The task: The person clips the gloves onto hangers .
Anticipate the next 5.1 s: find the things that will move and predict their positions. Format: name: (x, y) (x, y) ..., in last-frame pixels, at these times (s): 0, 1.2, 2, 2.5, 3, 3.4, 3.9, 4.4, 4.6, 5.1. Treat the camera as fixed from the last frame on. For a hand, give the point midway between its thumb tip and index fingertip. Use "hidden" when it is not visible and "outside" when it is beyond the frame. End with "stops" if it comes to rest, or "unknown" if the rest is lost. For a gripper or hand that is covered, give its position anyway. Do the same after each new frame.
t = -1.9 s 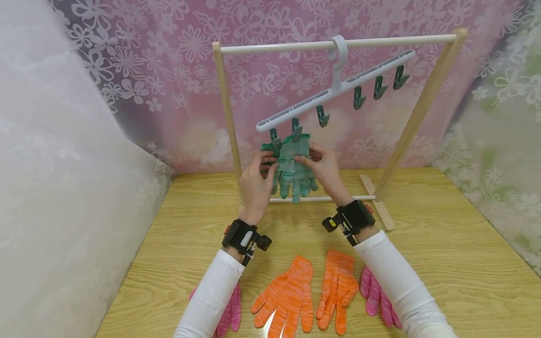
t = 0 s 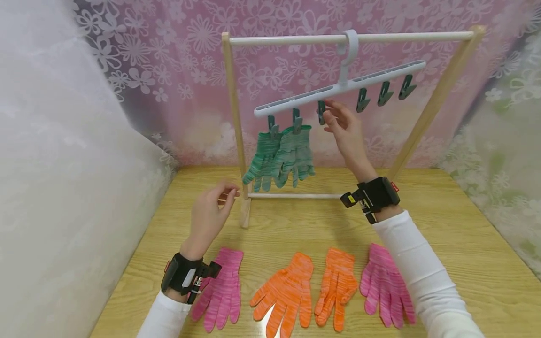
pink knit glove: (221, 289) (227, 292) (253, 268) (263, 253) (263, 249) (265, 249) (266, 243) (273, 231) (283, 221) (298, 199)
left hand: (241, 191) (243, 263) (273, 246) (285, 235) (275, 212) (274, 222) (274, 216) (287, 203) (295, 196) (307, 176)

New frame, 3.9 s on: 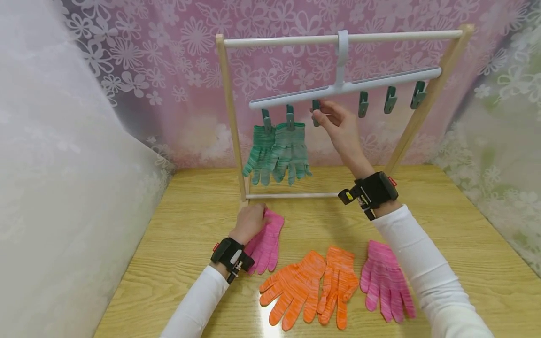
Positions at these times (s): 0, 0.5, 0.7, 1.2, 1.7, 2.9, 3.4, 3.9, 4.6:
pink knit glove: (266, 243) (272, 231) (282, 221) (296, 198) (306, 177) (314, 160) (315, 156) stops
left hand: (272, 217) (284, 203) (293, 196) (304, 175) (308, 152) (310, 133) (309, 128) (309, 126) (306, 143)
right hand: (319, 108) (317, 108) (317, 107) (315, 109) (314, 107) (315, 106) (315, 105) (314, 107) (319, 126)

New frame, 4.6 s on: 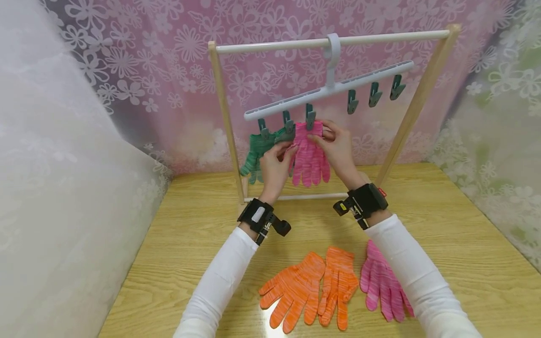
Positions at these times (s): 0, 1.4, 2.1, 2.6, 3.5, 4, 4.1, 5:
pink knit glove: (310, 154) (298, 145) stops
orange knit glove: (296, 288) (296, 288) (296, 288) (299, 289) (293, 273) (291, 249) stops
left hand: (301, 145) (275, 166) (306, 220) (318, 271) (306, 265) (302, 241) (303, 239) (302, 221)
right hand: (313, 128) (352, 119) (355, 98) (353, 100) (355, 103) (354, 103) stops

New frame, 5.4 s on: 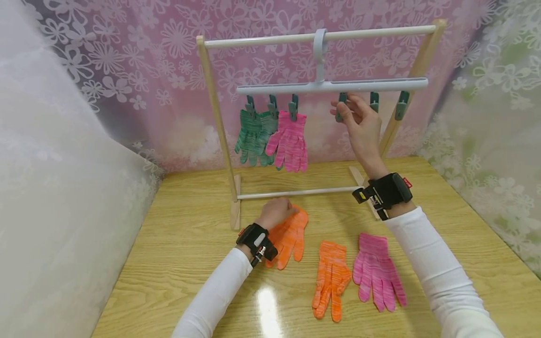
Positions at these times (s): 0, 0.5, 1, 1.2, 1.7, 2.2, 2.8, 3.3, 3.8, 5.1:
orange knit glove: (287, 237) (290, 234) (303, 216) (312, 207) (321, 181) (322, 161) (327, 155) (327, 150) (327, 147) (332, 149)
left hand: (298, 213) (304, 209) (316, 193) (320, 187) (331, 153) (328, 133) (331, 123) (331, 117) (329, 115) (318, 151)
right hand: (341, 101) (342, 101) (340, 102) (339, 102) (340, 102) (339, 101) (339, 101) (338, 102) (338, 103) (339, 147)

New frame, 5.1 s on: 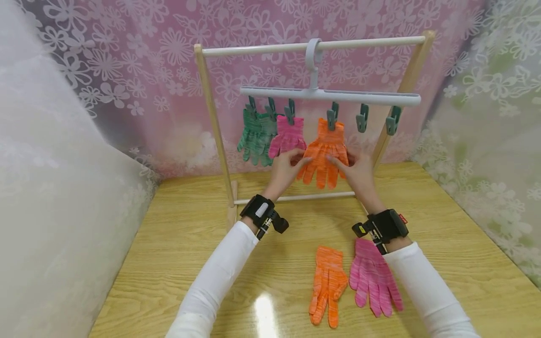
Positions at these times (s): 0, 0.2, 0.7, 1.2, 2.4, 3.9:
orange knit glove: (328, 284) (328, 284) (328, 284) (328, 284) (328, 282) (329, 240)
left hand: (314, 156) (312, 160) (305, 148) (342, 119) (363, 118) (361, 116)
right hand: (334, 152) (335, 156) (339, 172) (338, 185) (326, 258) (330, 221)

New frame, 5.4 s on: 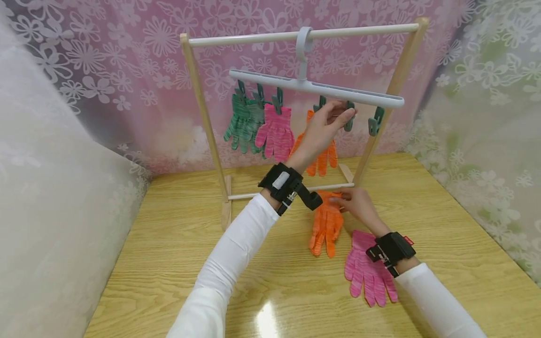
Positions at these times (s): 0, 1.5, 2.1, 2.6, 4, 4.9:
orange knit glove: (327, 222) (340, 165) (341, 162) (343, 158) (340, 155) (348, 158)
left hand: (355, 109) (353, 108) (352, 107) (353, 107) (344, 113) (366, 113)
right hand: (334, 196) (353, 140) (351, 134) (354, 127) (350, 159) (348, 174)

